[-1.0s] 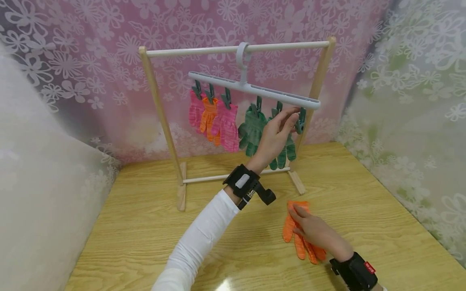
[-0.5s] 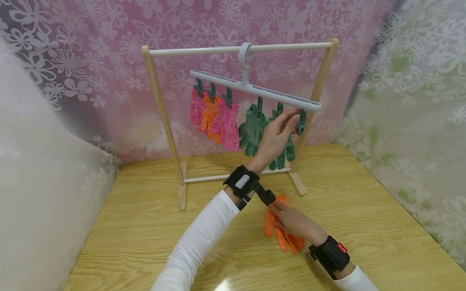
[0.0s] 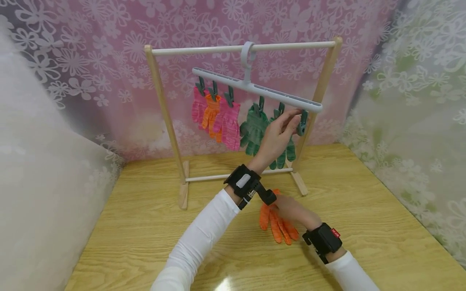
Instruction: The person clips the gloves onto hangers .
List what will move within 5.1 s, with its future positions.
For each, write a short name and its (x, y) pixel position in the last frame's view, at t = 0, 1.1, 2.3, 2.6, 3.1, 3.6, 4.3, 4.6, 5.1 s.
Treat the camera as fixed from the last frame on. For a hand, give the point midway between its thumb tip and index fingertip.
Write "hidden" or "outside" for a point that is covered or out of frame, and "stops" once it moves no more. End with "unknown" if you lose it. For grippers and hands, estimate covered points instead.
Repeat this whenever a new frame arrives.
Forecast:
orange knit glove: (277, 219) (276, 215) (277, 202) (281, 185) (289, 166) (290, 159) (291, 158) (292, 159) (294, 156)
right hand: (271, 206) (276, 191) (280, 178) (286, 166) (299, 145) (302, 138) (302, 135) stops

